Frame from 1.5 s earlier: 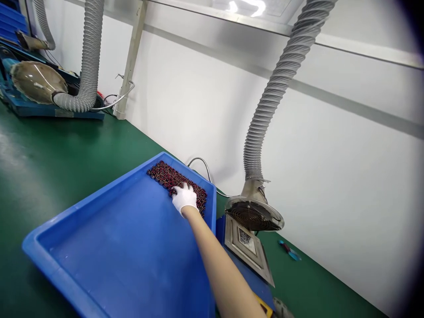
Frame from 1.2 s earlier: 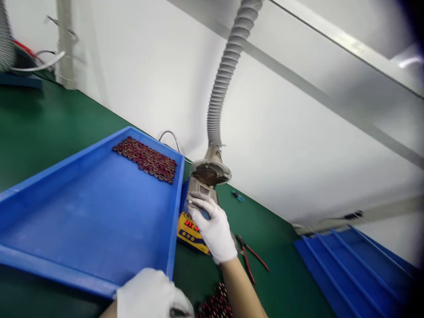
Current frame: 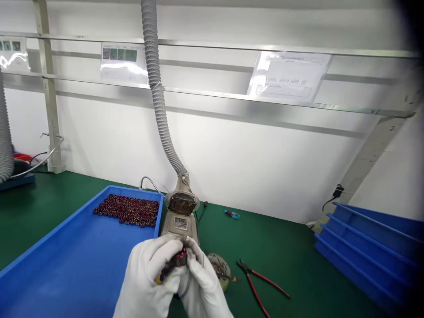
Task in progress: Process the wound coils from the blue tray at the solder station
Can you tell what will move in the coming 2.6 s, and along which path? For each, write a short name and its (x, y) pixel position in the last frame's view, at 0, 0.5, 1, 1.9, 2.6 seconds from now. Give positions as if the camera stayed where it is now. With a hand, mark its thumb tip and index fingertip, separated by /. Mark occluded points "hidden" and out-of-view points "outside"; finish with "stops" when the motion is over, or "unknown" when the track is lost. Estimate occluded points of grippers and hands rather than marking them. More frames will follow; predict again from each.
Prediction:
black ring coil with red winding: (180, 257) (177, 260) (176, 256) (172, 257) (172, 262)
left hand: (176, 265)/(181, 246) (178, 263)/(179, 247) (166, 258)/(173, 250) (168, 266)/(176, 245) (158, 265)/(164, 262)
right hand: (191, 254)/(183, 238) (184, 265)/(180, 250) (186, 254)/(186, 242) (179, 252)/(171, 248) (176, 245)/(170, 248)

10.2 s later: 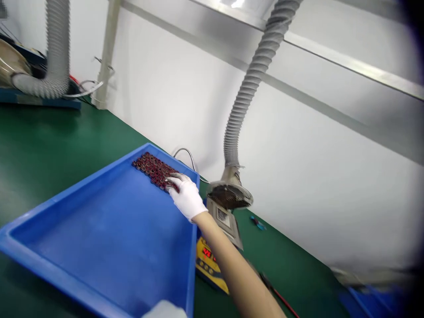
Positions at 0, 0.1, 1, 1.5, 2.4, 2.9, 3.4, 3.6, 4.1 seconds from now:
black ring coil with red winding: hidden hidden hidden outside (318, 306) (297, 304) (292, 298) (312, 311) (271, 297)
right hand: (168, 187)/(166, 180) (187, 212)/(181, 207) (239, 317)/(235, 297) outside (311, 309)/(286, 273) (300, 291)/(273, 271) (312, 304)/(273, 275) outside/(296, 285) (276, 278)/(270, 276)

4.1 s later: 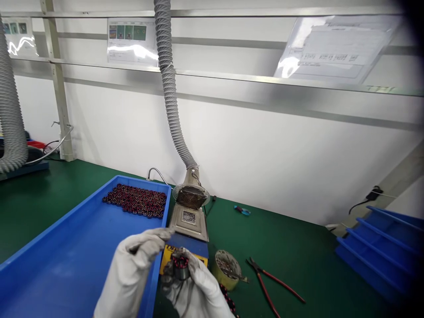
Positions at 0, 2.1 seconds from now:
left hand: (160, 252)/(163, 247) (181, 251)/(181, 242)
right hand: (184, 251)/(184, 251) (185, 276)/(190, 278)

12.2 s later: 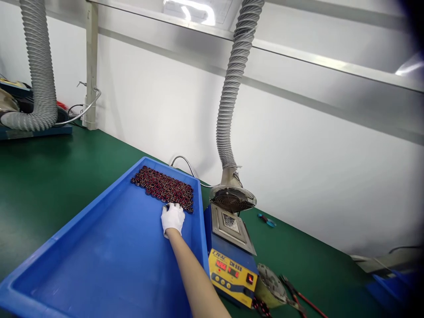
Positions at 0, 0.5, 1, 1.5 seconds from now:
right hand: (165, 207)/(168, 206) (160, 208)/(163, 202) (142, 222)/(144, 217) outside/(259, 301)

